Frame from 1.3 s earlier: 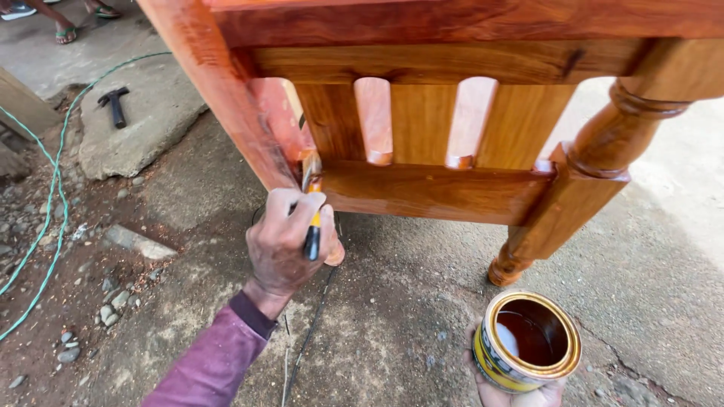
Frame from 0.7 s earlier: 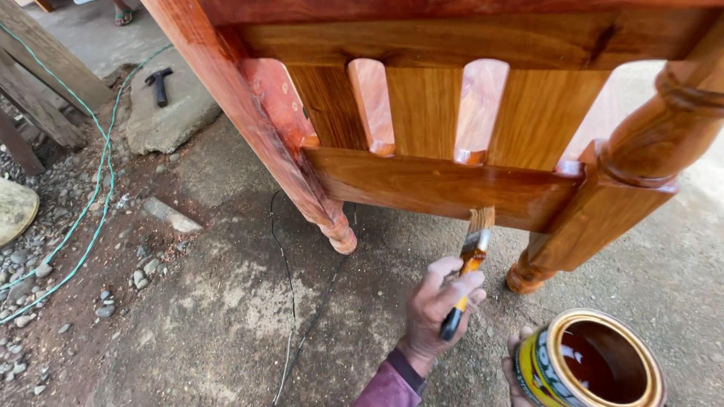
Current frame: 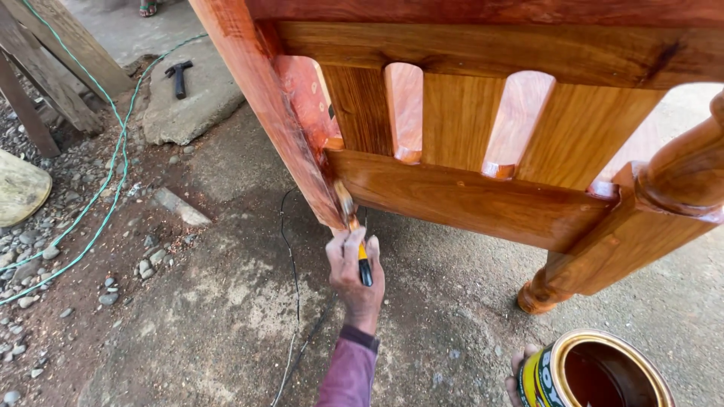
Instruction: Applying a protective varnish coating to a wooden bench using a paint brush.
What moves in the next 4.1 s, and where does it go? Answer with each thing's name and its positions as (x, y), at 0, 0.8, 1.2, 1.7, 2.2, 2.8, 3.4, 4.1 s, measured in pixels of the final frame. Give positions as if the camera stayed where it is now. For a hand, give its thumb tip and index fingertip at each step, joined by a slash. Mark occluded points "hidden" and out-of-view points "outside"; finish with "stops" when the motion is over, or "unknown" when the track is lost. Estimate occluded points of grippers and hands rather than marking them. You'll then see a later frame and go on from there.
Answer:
paint brush with yellow and black handle: (355, 232) (336, 208) (358, 227) (360, 230) (436, 260) (356, 242) (363, 234) (511, 280)
open yellow varnish can: (594, 376) (582, 374) (582, 376) (598, 388) (591, 381) (594, 385) (599, 387) (603, 406)
left hand: (370, 239)/(356, 229) (359, 223)/(344, 214) (375, 236)/(365, 228) (372, 244)/(369, 241) (441, 276)/(437, 266) (374, 248)/(366, 242) (373, 238)/(365, 232) (529, 293)/(519, 277)
right hand: (581, 360)/(549, 342) (567, 361)/(541, 346) (570, 365)/(536, 341) (576, 380)/(550, 356) (575, 376)/(547, 352) (576, 376)/(547, 352) (581, 380)/(551, 356) outside/(586, 368)

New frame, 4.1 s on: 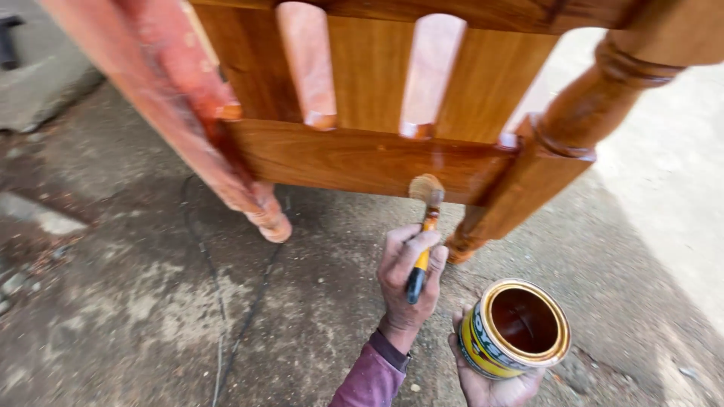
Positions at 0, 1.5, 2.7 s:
paint brush with yellow and black handle: (427, 237) (448, 242) (472, 238)
open yellow varnish can: (514, 330) (542, 342) (531, 336)
left hand: (443, 246)/(433, 233) (467, 249)/(461, 236) (481, 253)/(479, 243)
right hand: (550, 346)/(499, 301) (585, 363)/(526, 310) (572, 354)/(518, 307)

